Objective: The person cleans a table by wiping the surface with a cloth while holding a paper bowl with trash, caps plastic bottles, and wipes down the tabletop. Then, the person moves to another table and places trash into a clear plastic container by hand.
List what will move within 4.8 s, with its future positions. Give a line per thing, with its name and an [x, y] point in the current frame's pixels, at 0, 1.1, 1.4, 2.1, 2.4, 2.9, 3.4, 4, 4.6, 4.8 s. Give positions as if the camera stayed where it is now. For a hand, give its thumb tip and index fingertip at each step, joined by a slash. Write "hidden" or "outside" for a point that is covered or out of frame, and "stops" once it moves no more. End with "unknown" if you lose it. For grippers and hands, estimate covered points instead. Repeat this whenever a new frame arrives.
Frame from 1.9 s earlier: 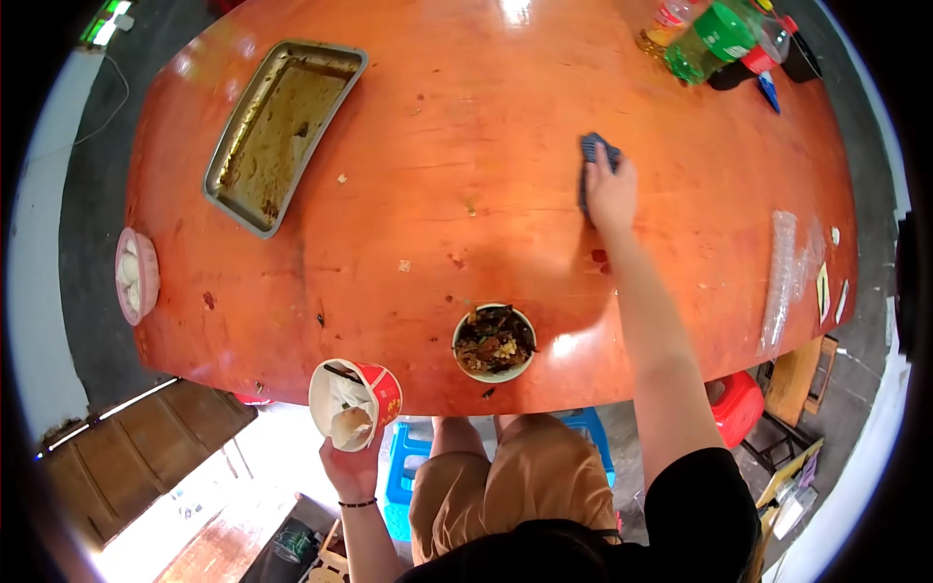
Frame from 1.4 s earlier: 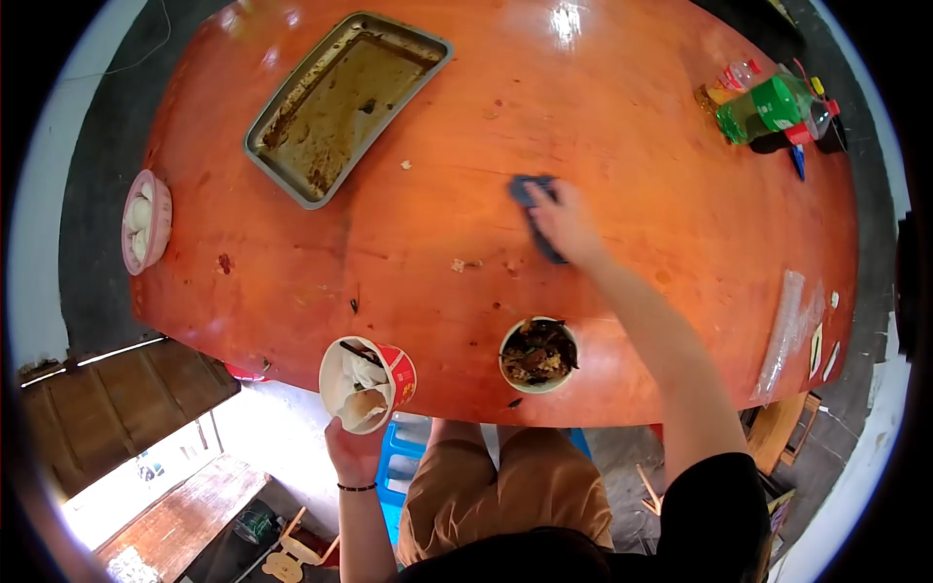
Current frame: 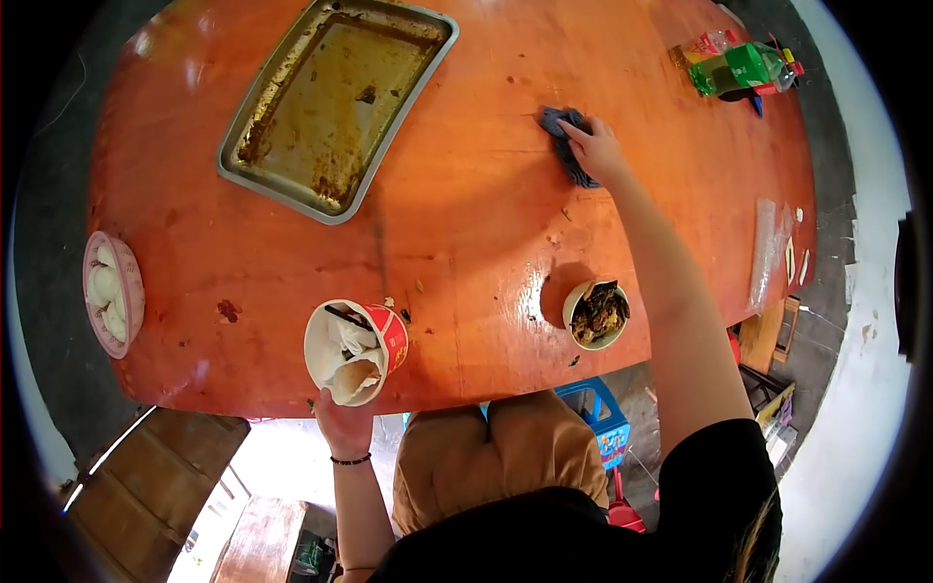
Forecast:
dark blue striped cloth: [566, 138] [471, 307] [471, 307] [471, 307] [471, 307] [471, 307] [453, 301] [596, 218] [631, 280] [668, 286]
red paper bowl with trash: [354, 350] [484, 365] [513, 378] [475, 403] [450, 410] [415, 418] [421, 407] [451, 413] [470, 429] [456, 435]
pale bowl of food scraps: [596, 313] [596, 313] [599, 313] [606, 305] [563, 220] [479, 159] stops
left hand: [322, 389]/[337, 356] [453, 411]/[463, 371] [487, 423]/[490, 381] [456, 448]/[455, 404] [431, 453]/[432, 413] [396, 461]/[401, 422] [400, 449]/[407, 411] [428, 452]/[434, 416] [454, 471]/[452, 432] [440, 474]/[440, 439]
right hand: [572, 141]/[563, 121] [620, 342]/[619, 327] [607, 337]/[603, 312] [620, 319]/[612, 298] [584, 236]/[572, 221] [499, 176]/[493, 170] [470, 331]/[455, 308] [601, 243]/[604, 219] [637, 302]/[643, 273] [667, 300]/[673, 279]

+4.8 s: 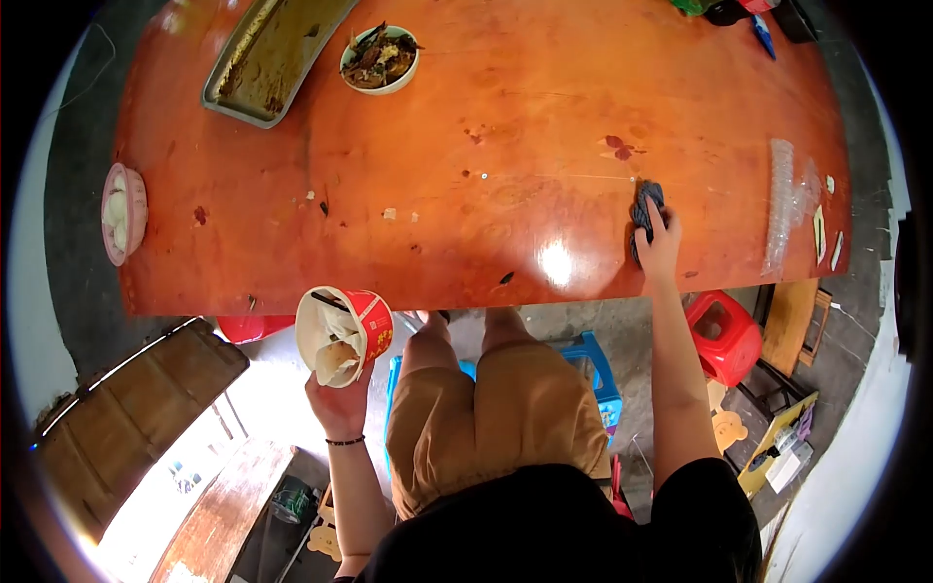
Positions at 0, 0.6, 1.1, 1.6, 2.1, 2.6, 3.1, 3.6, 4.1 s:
dark blue striped cloth: [646, 211] [408, 248] [461, 202] [367, 197] [340, 303] [398, 196] [320, 173] [327, 283] [350, 274]
red paper bowl with trash: [343, 334] [326, 367] [379, 351] [392, 316] [372, 317] [359, 317] stops
left hand: [312, 370]/[329, 337] [304, 392]/[318, 368] [365, 378]/[365, 361] [384, 341]/[379, 324] [368, 341]/[362, 324] [352, 342]/[347, 325] [351, 339]/[347, 319] [357, 341]/[351, 322] [355, 349]/[349, 329]
right hand: [642, 227]/[647, 198] [403, 275]/[402, 244] [460, 219]/[446, 187] [377, 211]/[352, 202] [354, 313]/[331, 310] [397, 209]/[375, 185] [315, 175]/[297, 175] [329, 286]/[312, 292] [350, 287]/[325, 280]

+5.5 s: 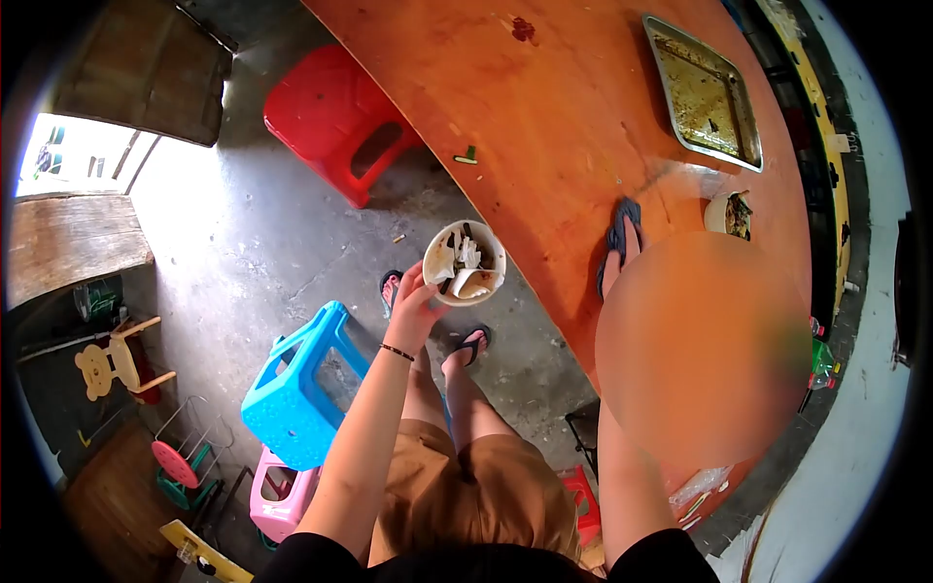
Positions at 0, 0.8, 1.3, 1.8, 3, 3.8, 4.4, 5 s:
dark blue striped cloth: [621, 233] [435, 186] [566, 145] [648, 127] [510, 23] [394, 119] [546, 46] outside
red paper bowl with trash: [465, 262] [424, 201] [432, 200] [423, 199] [404, 170] [390, 160] [392, 150] [387, 146]
left hand: [431, 286]/[430, 261] [395, 216]/[398, 196] [395, 212]/[401, 188] [393, 207]/[400, 186] [378, 183]/[381, 165] [365, 173]/[364, 155] [359, 174]/[360, 156] [355, 168]/[356, 151]
right hand: [618, 253]/[625, 221] [461, 191]/[435, 173] [644, 279]/[657, 254] [635, 128]/[655, 122] [529, 34]/[510, 15] [414, 118]/[390, 104] [552, 47]/[558, 32] outside

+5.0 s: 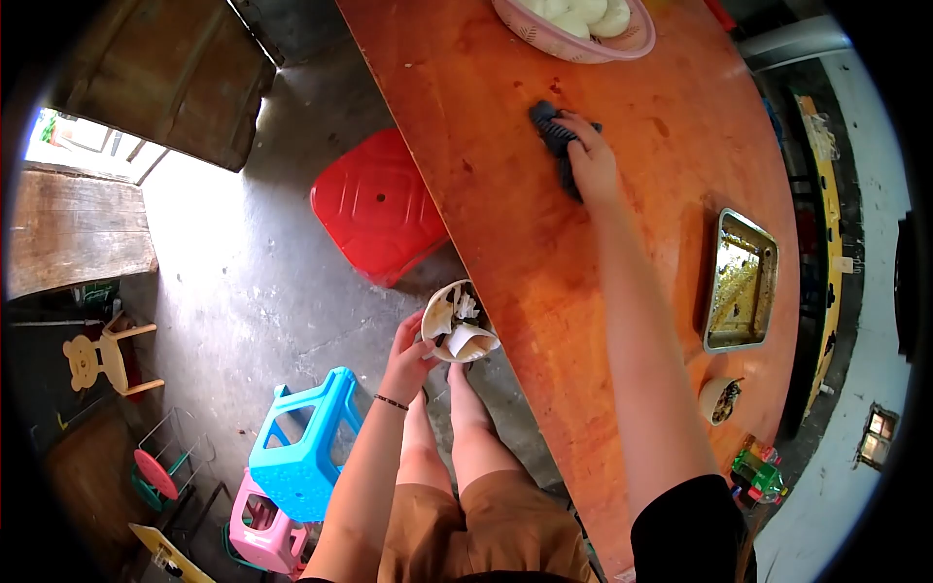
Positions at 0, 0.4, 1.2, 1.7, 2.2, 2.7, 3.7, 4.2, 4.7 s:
dark blue striped cloth: [557, 138] [486, 255] [669, 274] [519, 286] [621, 428] [685, 359] [730, 258] [713, 241] [639, 92]
red paper bowl with trash: [461, 322] [459, 318] [459, 328] [466, 331] [424, 384] [559, 379] [633, 210] [628, 172] [606, 145]
left hand: [429, 344]/[425, 311] [427, 339]/[423, 307] [427, 349]/[424, 316] [437, 350]/[435, 322] [394, 404]/[400, 370] [532, 403]/[532, 344] [627, 180]/[608, 172] [624, 141]/[604, 139] [601, 116]/[582, 118]
right hand: [573, 142]/[560, 120] [513, 264]/[490, 249] [670, 285]/[679, 262] [534, 314]/[521, 287] [620, 441]/[628, 417] [669, 361]/[687, 360] [725, 255]/[736, 260] [705, 248]/[722, 244] [626, 105]/[641, 91]

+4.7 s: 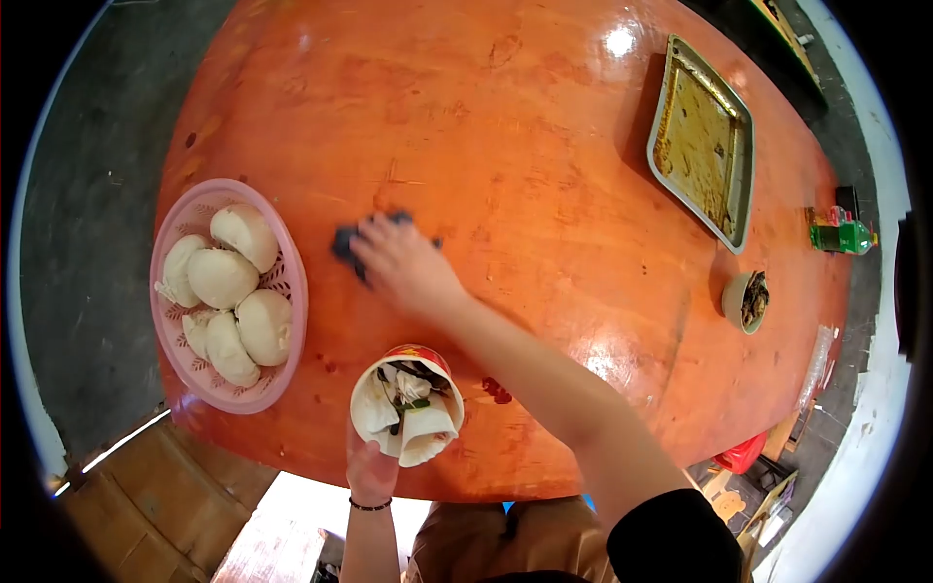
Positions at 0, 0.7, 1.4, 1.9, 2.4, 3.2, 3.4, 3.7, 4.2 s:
dark blue striped cloth: [362, 240] [336, 262] [454, 123] [554, 225] [361, 154] [513, 173] [679, 260] [706, 324] [701, 353]
red paper bowl with trash: [407, 405] [366, 427] [391, 432] [390, 423] [393, 422] [428, 427] [446, 429] [489, 437] [583, 439]
left hand: [373, 443]/[370, 392] [336, 466]/[335, 419] [354, 466]/[354, 417] [350, 459]/[352, 410] [354, 459]/[357, 406] [386, 465]/[392, 415] [403, 463]/[411, 413] [452, 473]/[456, 418] [571, 478]/[561, 429]
right hand: [373, 276]/[361, 241] [354, 291]/[338, 260] [453, 142]/[455, 124] [565, 253]/[563, 216] [353, 193]/[345, 163] [492, 198]/[498, 172] [665, 277]/[675, 263] [689, 332]/[704, 322] [687, 373]/[703, 356]

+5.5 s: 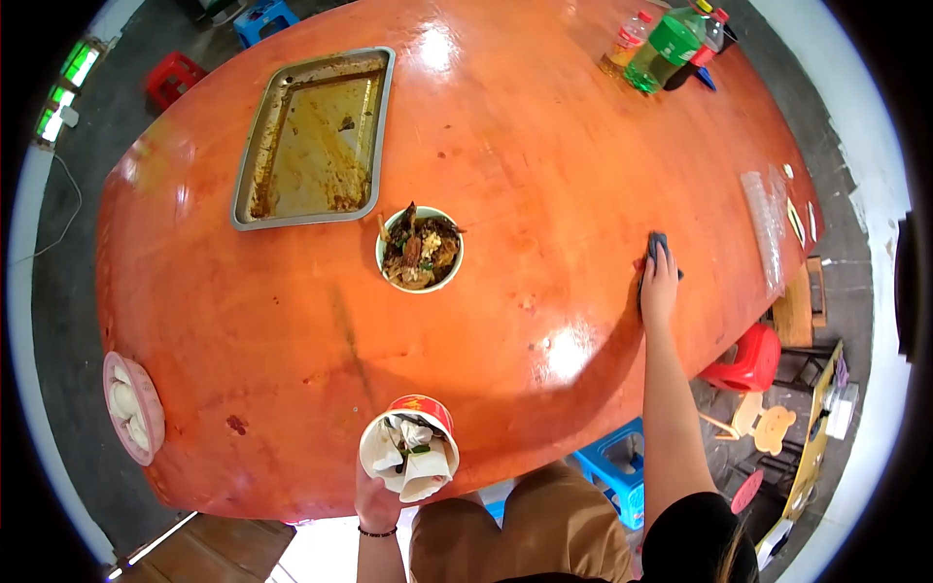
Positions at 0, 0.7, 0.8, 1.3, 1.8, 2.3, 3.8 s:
dark blue striped cloth: [657, 251] [493, 210] [539, 201] [484, 186] [591, 169] [496, 328] [469, 496]
red paper bowl with trash: [410, 449] [510, 381] [511, 380] [517, 402] [498, 455] [488, 531] [487, 489]
left hand: [377, 479]/[377, 434] [494, 417]/[477, 383] [494, 416]/[478, 383] [502, 438]/[484, 407] [487, 495]/[468, 462] [484, 559]/[467, 535] [491, 503]/[480, 488]
right hand: [651, 259]/[659, 245] [509, 232]/[495, 214] [555, 222]/[543, 204] [496, 207]/[484, 186] [591, 184]/[589, 167] [508, 344]/[496, 329] [486, 503]/[467, 502]

